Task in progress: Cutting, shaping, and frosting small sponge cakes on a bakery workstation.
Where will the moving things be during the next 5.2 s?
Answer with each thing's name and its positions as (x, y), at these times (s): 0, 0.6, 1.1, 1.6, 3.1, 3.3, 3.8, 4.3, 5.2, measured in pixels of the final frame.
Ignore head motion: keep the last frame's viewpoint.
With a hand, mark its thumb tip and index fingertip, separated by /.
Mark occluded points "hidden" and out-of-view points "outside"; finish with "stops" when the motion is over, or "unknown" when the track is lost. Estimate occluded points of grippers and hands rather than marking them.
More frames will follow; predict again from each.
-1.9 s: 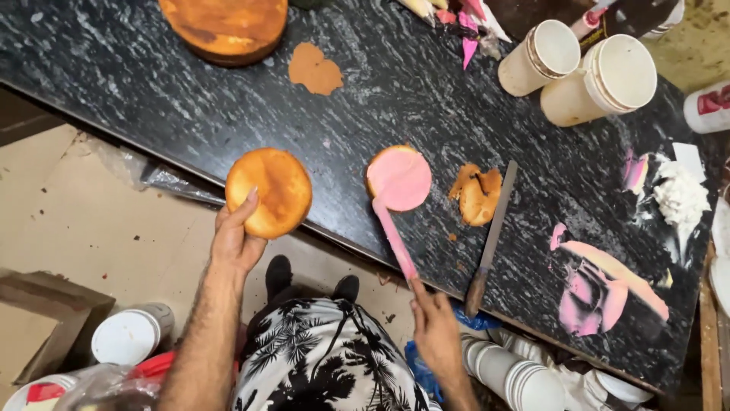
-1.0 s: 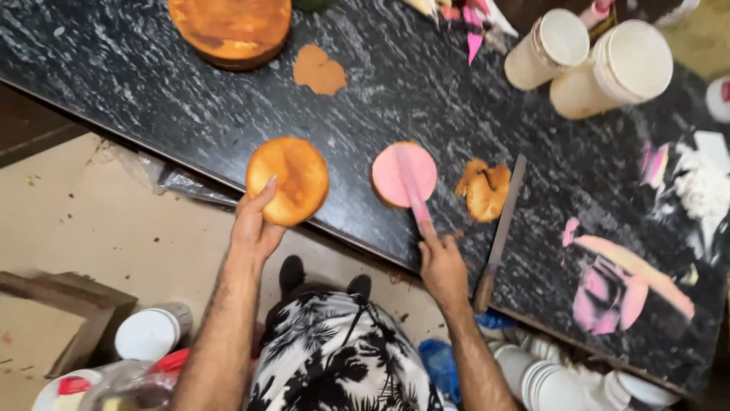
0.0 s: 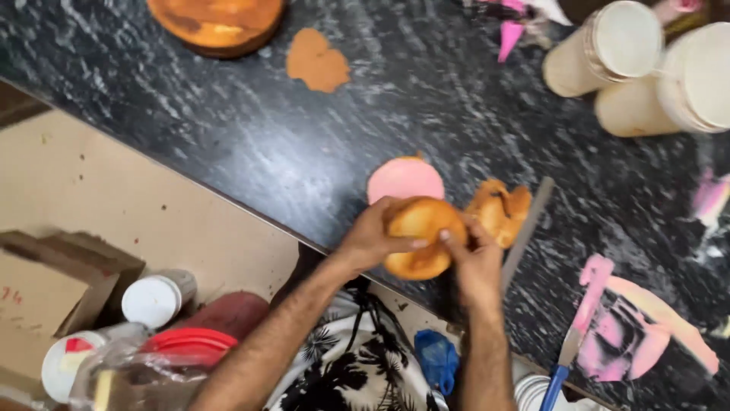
small golden sponge cake round: (423, 237) (412, 199) (402, 203) (380, 190) (365, 191) (367, 184) (363, 190) (351, 176) (347, 171)
long serrated knife: (517, 251) (517, 251) (517, 251) (517, 251) (403, 259) (389, 219) (381, 231) (373, 234) (369, 227)
left hand: (415, 240)/(409, 206) (387, 206)/(359, 173) (398, 209)/(371, 174) (353, 175)/(331, 148) (400, 193)/(403, 151) (410, 180)/(405, 142) (407, 189)/(400, 167) (400, 172)/(383, 144) (396, 166)/(378, 136)
right hand: (439, 232)/(445, 213) (432, 194)/(445, 179) (435, 196)/(441, 173) (402, 214)/(422, 193) (399, 290)/(400, 294) (381, 252)/(383, 255) (367, 272)/(368, 275) (359, 278)/(361, 278) (353, 272)/(357, 273)

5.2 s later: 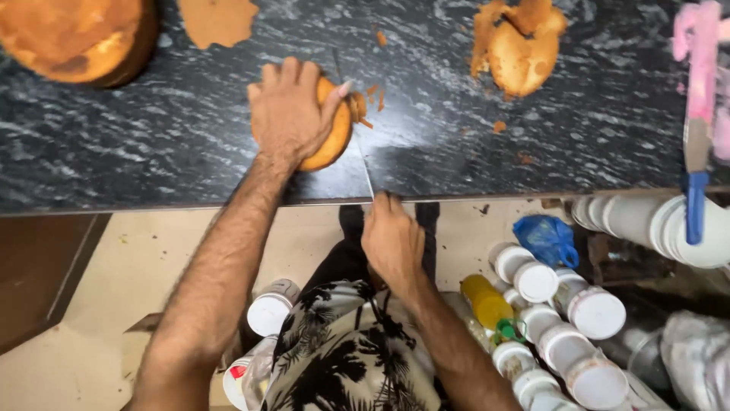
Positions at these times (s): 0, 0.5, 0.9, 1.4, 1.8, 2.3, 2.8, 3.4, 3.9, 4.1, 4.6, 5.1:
small golden sponge cake round: (307, 123) (297, 120) (298, 120) (286, 126) (282, 128) (282, 128) (277, 126) (275, 124) (274, 137) (269, 134) (260, 153) (88, 136)
long serrated knife: (364, 163) (365, 184) (359, 168) (361, 192) (356, 191) (360, 204) (355, 204) (337, 166) (332, 179) (338, 191) (510, 138) (449, 133)
large sponge cake offcut: (520, 47) (520, 47) (520, 47) (520, 47) (520, 47) (520, 47) (520, 47) (520, 47) (520, 47) (520, 47) (520, 47) (407, 72)
left hand: (347, 86)/(315, 70) (345, 83)/(312, 72) (338, 80)/(308, 74) (321, 75)/(287, 76) (317, 73)/(283, 74) (306, 78)/(277, 85) (292, 67)/(262, 73) (304, 78)/(268, 80) (298, 86)/(266, 87) (284, 81)/(247, 84) (316, 142)/(286, 95) (142, 163)/(90, 122)
right hand: (374, 214)/(379, 213) (378, 229)/(382, 224) (372, 214)/(376, 212) (374, 229)/(377, 224) (369, 227)/(373, 228) (370, 245)/(374, 243) (364, 246)/(369, 240) (349, 222)/(354, 219) (345, 221)/(349, 214) (346, 229)/(353, 220) (507, 176)/(515, 162) (470, 153)/(471, 133)

